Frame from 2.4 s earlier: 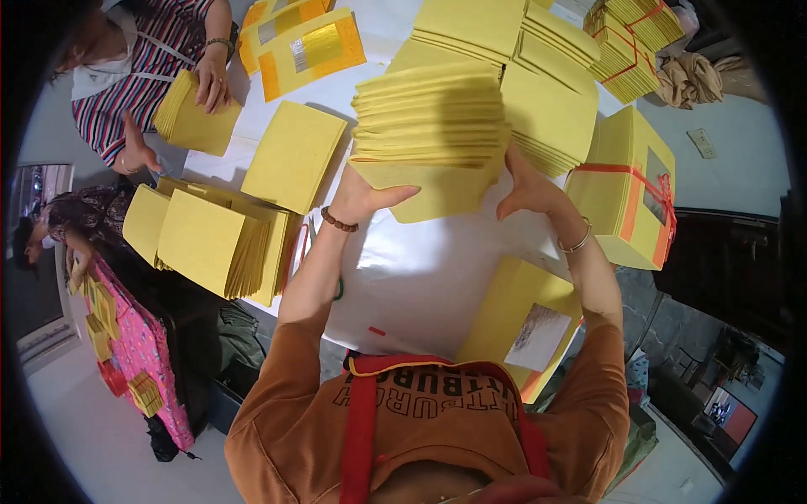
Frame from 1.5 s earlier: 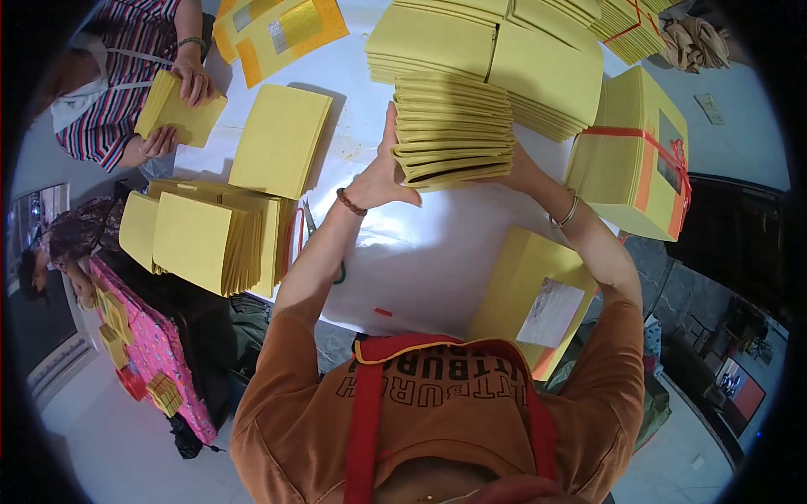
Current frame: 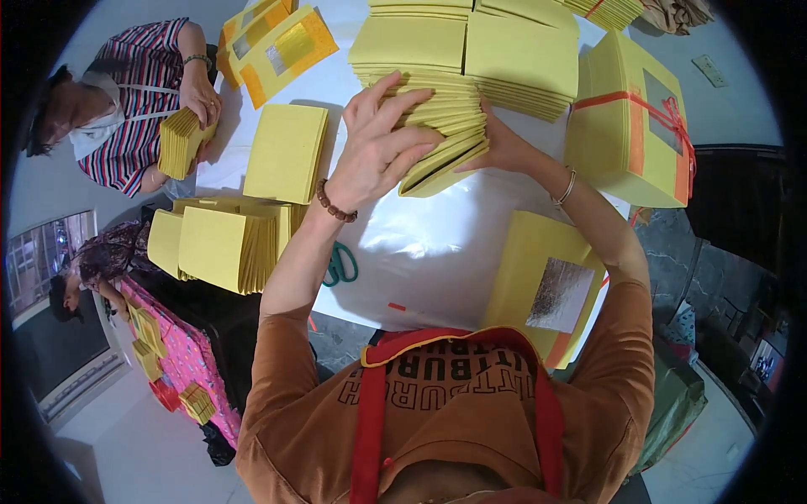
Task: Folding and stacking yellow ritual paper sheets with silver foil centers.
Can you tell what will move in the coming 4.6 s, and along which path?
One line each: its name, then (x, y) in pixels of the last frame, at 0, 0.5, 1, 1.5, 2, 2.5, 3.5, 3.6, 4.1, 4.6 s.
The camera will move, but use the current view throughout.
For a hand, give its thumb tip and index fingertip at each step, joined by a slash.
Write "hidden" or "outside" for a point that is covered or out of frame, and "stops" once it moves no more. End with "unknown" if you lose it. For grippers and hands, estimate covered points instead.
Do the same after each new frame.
stack of folded yellow paper: (439, 132) (443, 135) (442, 132) (436, 135) (455, 136) (465, 134) (441, 128) (442, 135) (456, 127) (458, 137)
left hand: (430, 149)/(432, 138) (435, 157)/(441, 151) (445, 144)/(449, 132) (402, 196)/(361, 94) (451, 183)/(413, 109) (450, 167)/(428, 118) (422, 163)/(406, 63) (413, 167)/(373, 69) (419, 159)/(366, 77) (426, 184)/(416, 117)
right hand: (456, 171)/(457, 87) (456, 172)/(456, 85) (453, 171)/(457, 86) (458, 159)/(460, 95) (475, 183)/(464, 131) (471, 171)/(463, 137) (462, 159)/(464, 96) (470, 154)/(470, 83) (495, 175)/(538, 80) (487, 170)/(492, 110)

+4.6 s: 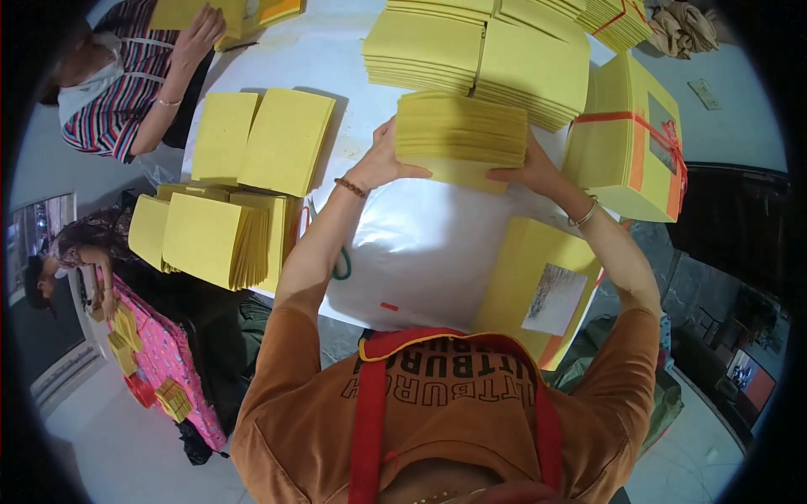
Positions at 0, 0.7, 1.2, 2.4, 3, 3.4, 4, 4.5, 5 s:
stack of folded yellow paper: (462, 139) (461, 143) (474, 133) (450, 102) (454, 126) (461, 138) (457, 110) (462, 122) (466, 125)
left hand: (425, 183)/(420, 115) (441, 169)/(437, 77) (443, 175)/(400, 68) (410, 157)/(406, 114) (422, 169)/(393, 103) (433, 172)/(412, 116) (394, 163)/(343, 92) (451, 172)/(369, 77) (454, 185)/(421, 98)
right hand: (490, 174)/(498, 115) (487, 196)/(518, 98) (486, 210)/(530, 92) (481, 122)/(467, 101) (491, 194)/(505, 107) (483, 181)/(492, 126) (491, 148)/(476, 128) (484, 176)/(490, 86) (472, 181)/(463, 132)

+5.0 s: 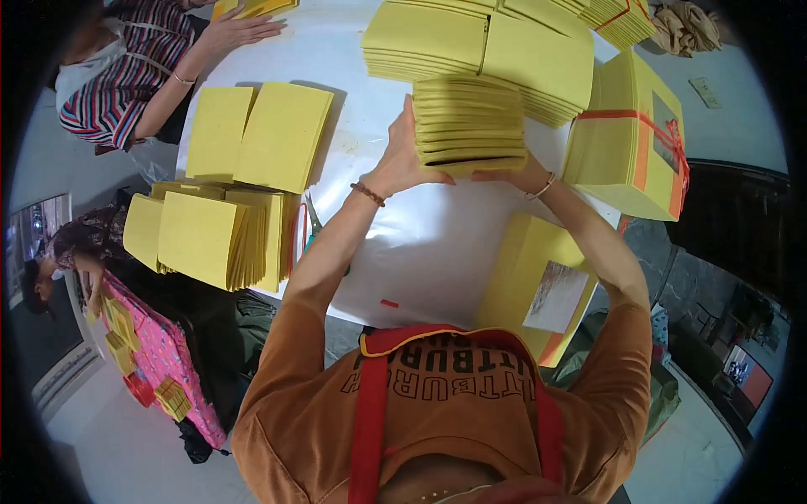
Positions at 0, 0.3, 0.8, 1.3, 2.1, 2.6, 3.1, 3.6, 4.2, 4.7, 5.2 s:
stack of folded yellow paper: (469, 126) (470, 134) (465, 138) (462, 140) (461, 137) (461, 134) (459, 135) (455, 134) (456, 135) (456, 138) (463, 140)
left hand: (456, 186)/(423, 98) (438, 190)/(400, 97) (458, 110)/(460, 93) (488, 113)/(494, 92) (482, 103)/(481, 90) (478, 95)/(483, 81) (469, 98)/(482, 77) (463, 93)/(469, 82) (467, 102)/(474, 84) (474, 105)/(480, 87) (464, 114)/(468, 104)
right hand: (475, 183)/(465, 133) (473, 179)/(474, 123) (470, 179)/(478, 111) (467, 177)/(474, 111) (469, 167)/(505, 94) (470, 168)/(504, 108) (475, 165)/(503, 121) (477, 166)/(495, 120) (475, 168)/(494, 123) (475, 169)/(495, 127) (474, 166)/(504, 113)

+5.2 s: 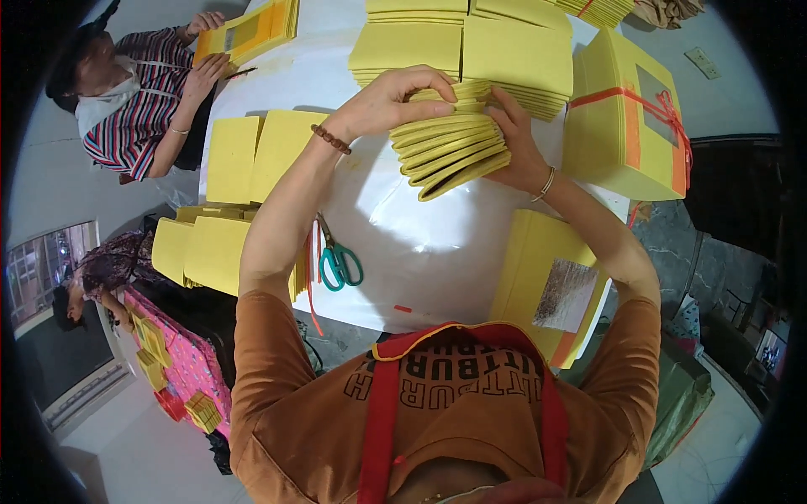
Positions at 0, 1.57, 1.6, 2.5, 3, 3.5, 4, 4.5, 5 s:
left hand: (444, 113)/(448, 104) (438, 127)/(455, 121) (437, 127)/(455, 121) (443, 133)/(448, 124) (445, 134)/(453, 126) (451, 133)/(451, 125) (452, 139)/(451, 128) (445, 127)/(447, 124) (449, 124)/(449, 118)
right hand: (470, 163)/(485, 107) (473, 166)/(479, 126) (473, 166)/(480, 127) (471, 166)/(475, 127) (474, 168)/(477, 127) (475, 169)/(483, 136) (474, 167)/(480, 133) (479, 169)/(482, 130) (484, 175)/(484, 148)

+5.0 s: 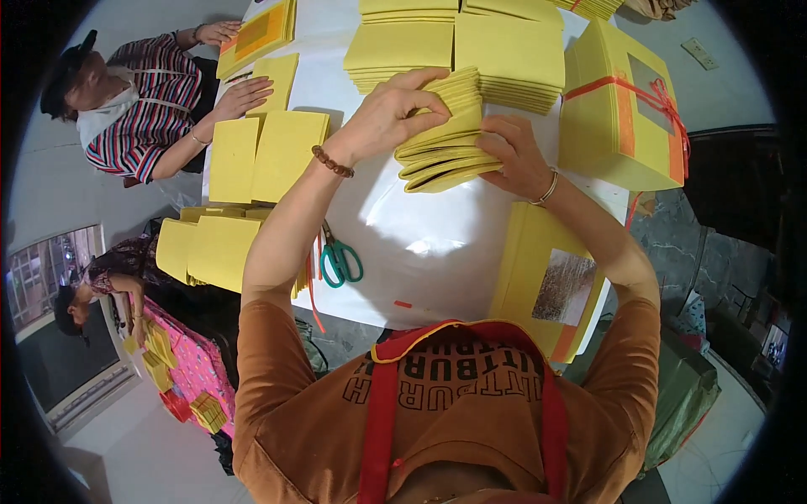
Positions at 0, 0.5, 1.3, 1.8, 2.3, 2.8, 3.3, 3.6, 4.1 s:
stack of folded yellow paper: (446, 132) (445, 137) (445, 137) (443, 140) (455, 133) (459, 131) (439, 138) (442, 142) (454, 147)
left hand: (442, 119)/(442, 113) (447, 150)/(443, 133) (441, 169)/(444, 65) (432, 191)/(376, 92) (448, 185)/(405, 107) (453, 166)/(437, 125) (383, 143)/(341, 108) (429, 181)/(374, 91) (433, 174)/(414, 121)
right hand: (480, 170)/(477, 142) (470, 156)/(472, 125) (461, 163)/(470, 98) (464, 165)/(474, 95) (462, 173)/(476, 86) (472, 168)/(469, 103) (460, 149)/(454, 105) (466, 166)/(450, 107) (502, 180)/(497, 95)

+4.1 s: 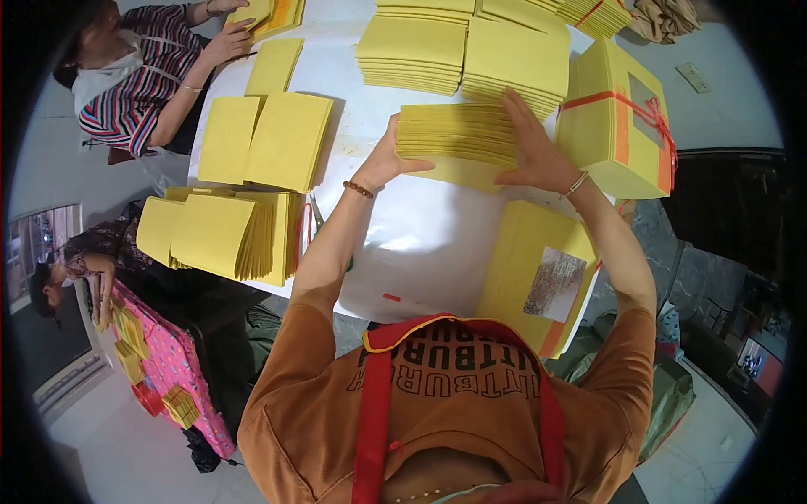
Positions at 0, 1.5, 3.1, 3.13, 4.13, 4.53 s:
stack of folded yellow paper: (456, 144) (439, 136) (415, 155) (417, 155) stops
left hand: (433, 168)/(418, 116) (407, 132)/(388, 119) (413, 171)/(425, 151) (415, 172)/(428, 153) (409, 181)/(434, 172) (405, 174)/(432, 167)
right hand: (499, 179)/(504, 98) (477, 128)/(463, 144) (478, 126)/(478, 127) (492, 132)/(487, 129) (613, 247)/(612, 233) (601, 250)/(600, 236)

